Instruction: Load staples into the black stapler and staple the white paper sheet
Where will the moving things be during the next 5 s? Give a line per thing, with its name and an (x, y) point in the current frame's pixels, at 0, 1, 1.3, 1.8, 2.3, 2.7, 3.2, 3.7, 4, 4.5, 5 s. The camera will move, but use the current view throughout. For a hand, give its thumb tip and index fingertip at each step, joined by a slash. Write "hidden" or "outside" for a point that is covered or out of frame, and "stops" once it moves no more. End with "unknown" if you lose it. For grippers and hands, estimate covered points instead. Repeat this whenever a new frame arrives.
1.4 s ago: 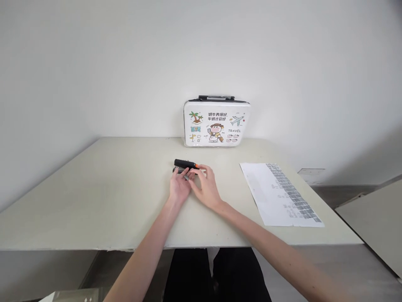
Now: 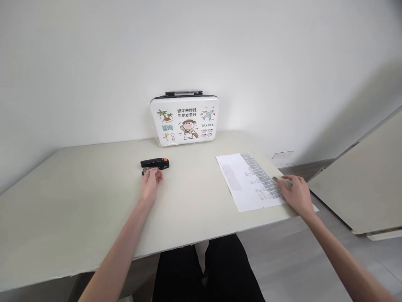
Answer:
white printed paper sheet: (250, 180) (250, 180) (250, 178) (224, 190) (161, 230) (138, 222) stops
left hand: (158, 170)/(158, 171) (174, 206)/(169, 216) (174, 206)/(169, 216) (175, 206)/(171, 213) (159, 215)/(161, 197) (134, 199)/(130, 186) (126, 194)/(122, 186) (127, 193)/(122, 185) (128, 193)/(123, 185) (128, 193)/(123, 185) (131, 185)/(125, 178)
right hand: (279, 182)/(283, 179) (234, 200)/(239, 183) (235, 197)/(242, 181) (207, 217)/(210, 198) (224, 208)/(220, 194) (237, 193)/(235, 190) (239, 194)/(236, 193) stops

